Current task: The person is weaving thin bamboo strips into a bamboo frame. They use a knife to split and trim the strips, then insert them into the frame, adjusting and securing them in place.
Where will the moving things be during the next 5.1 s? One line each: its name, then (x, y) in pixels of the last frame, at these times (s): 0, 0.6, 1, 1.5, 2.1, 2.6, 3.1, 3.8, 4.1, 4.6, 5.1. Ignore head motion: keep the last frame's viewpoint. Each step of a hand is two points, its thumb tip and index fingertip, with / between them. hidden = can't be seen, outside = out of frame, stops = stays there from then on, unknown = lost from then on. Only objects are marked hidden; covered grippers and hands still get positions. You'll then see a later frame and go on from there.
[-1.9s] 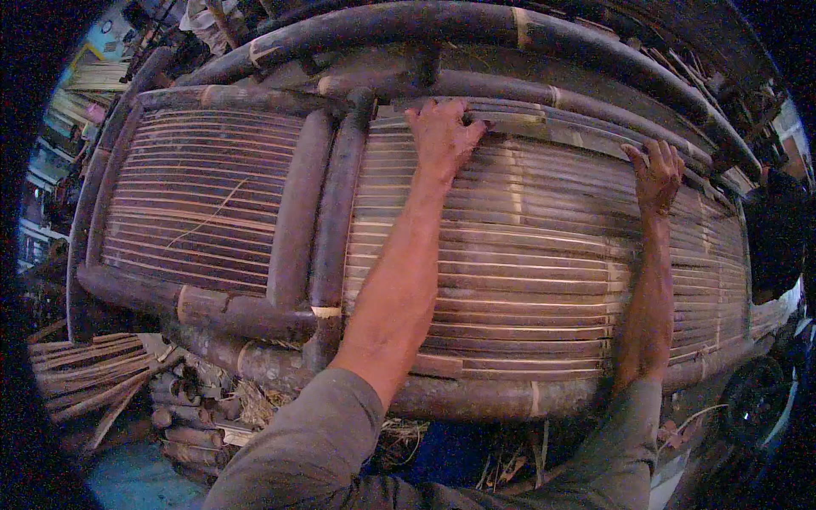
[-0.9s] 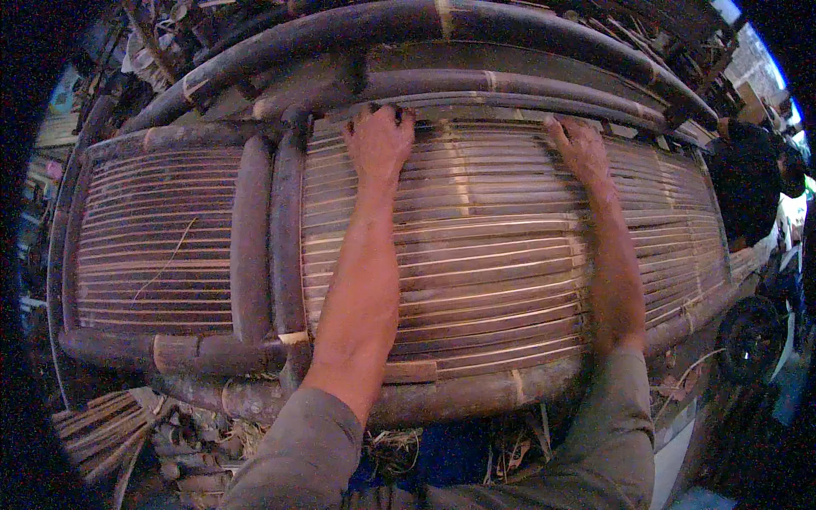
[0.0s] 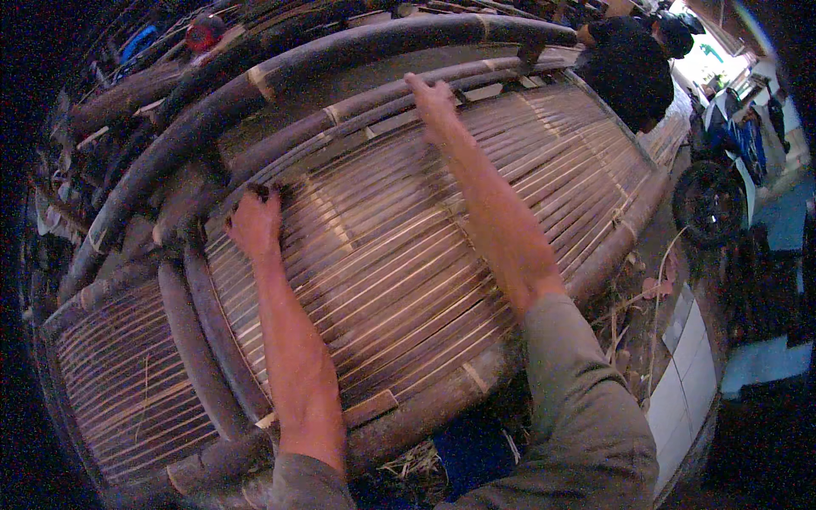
long bamboo strip: (389, 110) (357, 117) (378, 77) (478, 201) (486, 186) (464, 165) (466, 176) (442, 197) (435, 198) (446, 207) (414, 271)
left hand: (275, 186)/(257, 197) (263, 192)/(245, 206) (271, 189)/(251, 198) (263, 184)/(244, 199) (267, 172)/(251, 186) (293, 214)/(281, 192) (330, 274)/(314, 240) (389, 386)/(353, 363) (391, 381)/(361, 366) (386, 384)/(378, 392) (363, 443)/(358, 444)
right hand: (409, 79)/(425, 85) (367, 90)/(366, 97) (416, 64)/(419, 65) (502, 184)/(497, 183) (498, 179)/(487, 179) (467, 164)/(458, 167) (485, 165)/(470, 165) (482, 165)/(473, 171) (483, 164)/(480, 171) (471, 189)/(466, 193) (449, 227)/(446, 246)

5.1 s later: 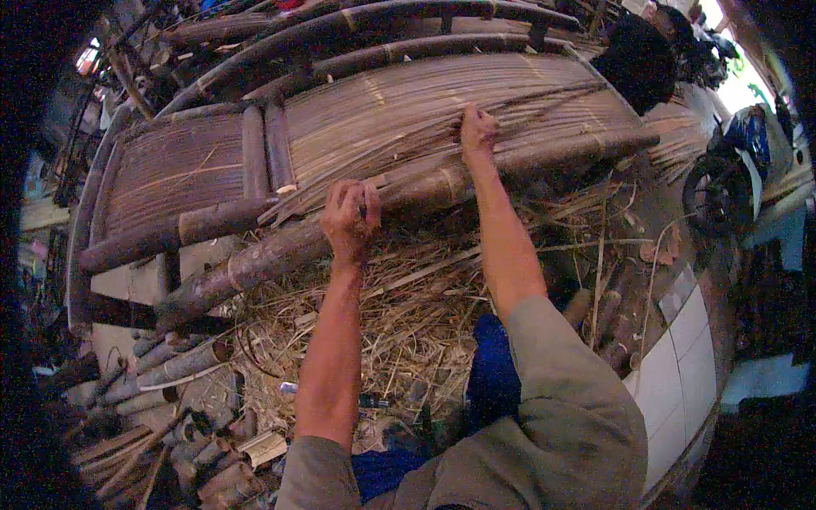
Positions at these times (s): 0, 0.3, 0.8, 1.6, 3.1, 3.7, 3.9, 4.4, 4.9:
long bamboo strip: (440, 134) (471, 128) (444, 234) hidden outside outside outside outside outside
long knife with black handle: (334, 397) (334, 397) (334, 397) (339, 380) (302, 413) (202, 504) outside (241, 461) (246, 453)
left hand: (368, 188)/(364, 191) (374, 240)/(363, 226) (319, 323)/(319, 311) unknown
right hand: (467, 107)/(464, 121) (493, 113)/(487, 120) (414, 258)/(401, 258) (373, 396)/(367, 375) (343, 439)/(345, 427) outside outside/(271, 503) (285, 485)/(286, 467) (292, 465)/(293, 450)

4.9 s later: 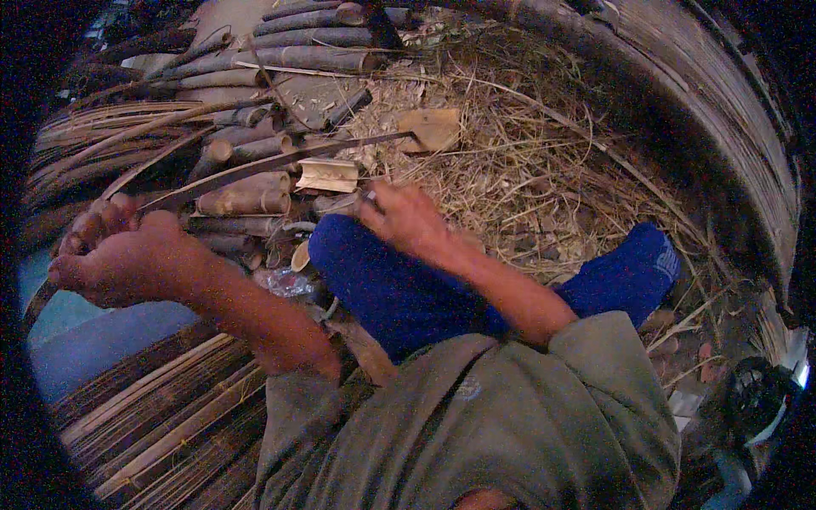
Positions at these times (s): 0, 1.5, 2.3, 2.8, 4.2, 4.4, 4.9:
long bamboo strip: (143, 210) (115, 181) (128, 214) (131, 205) (146, 212) (150, 218) (141, 196)
long knife with black handle: (319, 159) (447, 203) (241, 160) (284, 152) (404, 157) (399, 152) (460, 174)
left hand: (47, 276)/(87, 232) (47, 237)/(76, 197) (37, 247)/(103, 223) (49, 247)/(95, 225) (69, 259)/(97, 244) (73, 259)/(100, 241) (68, 235)/(91, 216)
right hand: (368, 204)/(380, 190) (448, 219)/(444, 235) (320, 236)/(333, 209) (343, 217)/(359, 203) (414, 187)/(427, 182) (428, 185)/(440, 181) (446, 183)/(443, 198)

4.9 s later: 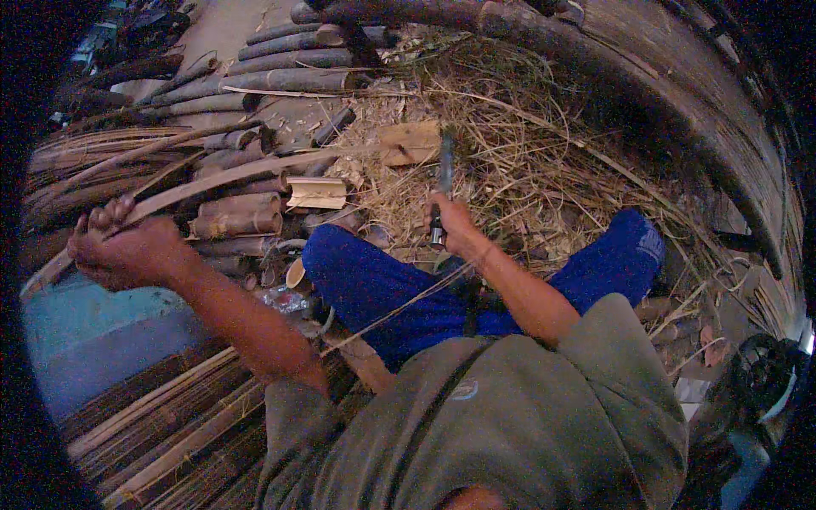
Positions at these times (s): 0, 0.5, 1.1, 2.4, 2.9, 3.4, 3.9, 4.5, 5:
long bamboo strip: (140, 210) (147, 227) (173, 215) (153, 239) (158, 229) (151, 236) (157, 241) (158, 232) (160, 227)
long knife with black handle: (444, 185) (349, 188) (322, 153) (315, 161) (326, 159) (370, 136) (374, 153) (401, 151) (425, 168)
left hand: (70, 244)/(92, 227) (68, 232)/(112, 190) (88, 224)/(116, 187) (69, 264)/(94, 238) (78, 247)/(93, 237) (71, 278)/(81, 259) (81, 260)/(94, 246) (82, 249)/(93, 238) (78, 246)/(90, 232)
right hand: (431, 195)/(429, 209) (388, 257)/(397, 239) (350, 232)/(356, 206) (343, 206)/(359, 194) (357, 205)/(371, 185) (390, 183)/(403, 175) (390, 183)/(399, 172) (414, 185)/(423, 180) (440, 206)/(452, 202)

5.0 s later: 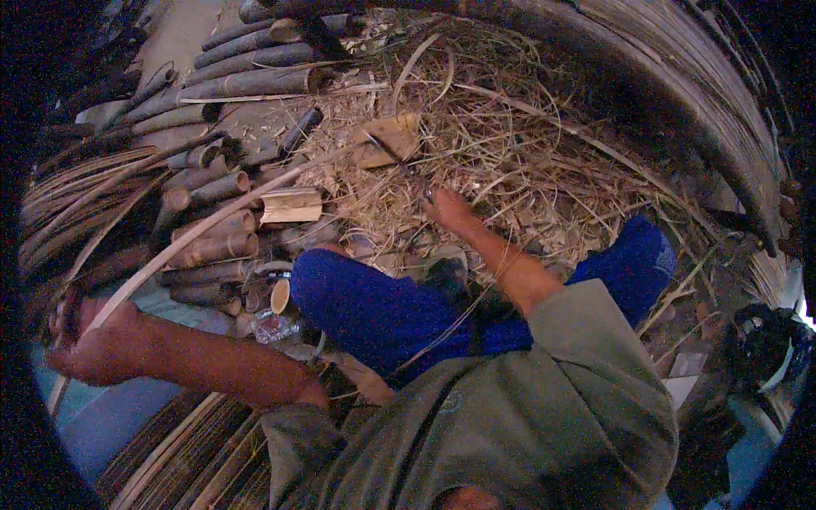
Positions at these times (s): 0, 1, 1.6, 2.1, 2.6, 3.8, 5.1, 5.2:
long bamboo strip: (127, 291) (135, 322) (132, 296) (121, 285) (139, 300) (121, 278) (229, 225) (269, 202)
long knife with black handle: (402, 166) (334, 182) (382, 159) (401, 163) (199, 253) (340, 169) (373, 135) (408, 107)
left hand: (54, 335)/(61, 317) (69, 411)/(98, 362) (57, 377)/(86, 337) (68, 387)/(75, 320) unknown
right hand: (422, 205)/(434, 199) (355, 219)/(365, 208) (396, 191)/(408, 185) (412, 202)/(425, 197) (292, 283)/(300, 254) (372, 211)/(384, 197) (399, 192)/(405, 206) (425, 172)/(417, 192)

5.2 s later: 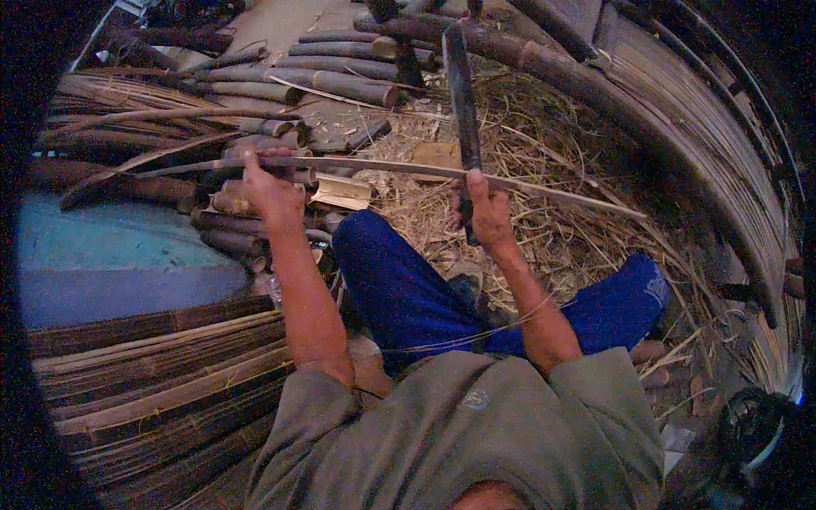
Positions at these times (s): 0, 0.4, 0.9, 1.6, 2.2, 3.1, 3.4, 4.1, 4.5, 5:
long bamboo strip: (344, 163) (444, 171) (510, 58) (522, 110) (385, 4) (186, 109) (183, 115) (209, 120) (198, 134) (239, 123)
long knife with black handle: (467, 127) (504, 127) (651, 119) (610, 65) (738, 129) (471, 197) (420, 171) (260, 124) (337, 159) (358, 150)
left hand: (243, 151)/(262, 153) (412, 161)/(397, 147) (495, 69)/(480, 68) (516, 116)/(522, 118) (380, 11)/(398, 23) (97, 89)/(145, 85) (86, 112)/(131, 100) (64, 133)/(127, 107) (72, 138)/(116, 128) (110, 127)/(169, 120)
right hand: (469, 177)/(458, 196) (512, 165)/(493, 187) (601, 146)/(600, 147) (628, 111)/(646, 108) (724, 141)/(726, 158) (474, 229)/(484, 230) (442, 227)/(452, 223) (319, 212)/(335, 188) (360, 207)/(376, 198) (372, 194)/(387, 191)

